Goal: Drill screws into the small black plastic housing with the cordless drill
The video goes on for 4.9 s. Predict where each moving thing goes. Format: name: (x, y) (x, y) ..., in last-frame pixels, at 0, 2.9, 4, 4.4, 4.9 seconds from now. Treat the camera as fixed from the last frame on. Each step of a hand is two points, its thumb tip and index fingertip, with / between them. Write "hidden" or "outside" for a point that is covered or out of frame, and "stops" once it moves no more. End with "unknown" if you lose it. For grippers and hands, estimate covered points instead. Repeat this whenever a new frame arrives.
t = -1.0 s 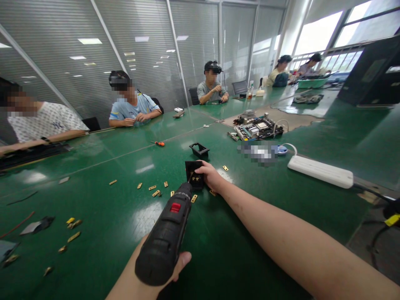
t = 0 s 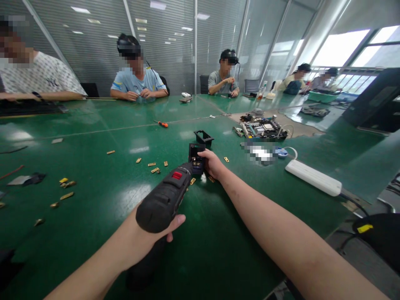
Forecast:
left hand: (184, 214)/(176, 217) (179, 217)/(172, 200) (176, 218)/(170, 216) (176, 220)/(170, 218) (175, 217)/(167, 215)

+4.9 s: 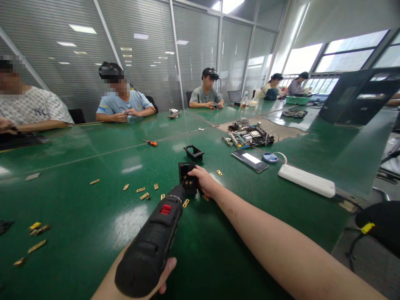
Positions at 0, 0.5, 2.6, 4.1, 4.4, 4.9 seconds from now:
left hand: (170, 253)/(161, 251) (170, 253)/(164, 251) (173, 253)/(164, 259) (172, 255)/(165, 260) (173, 253)/(170, 243) (172, 254)/(168, 256)

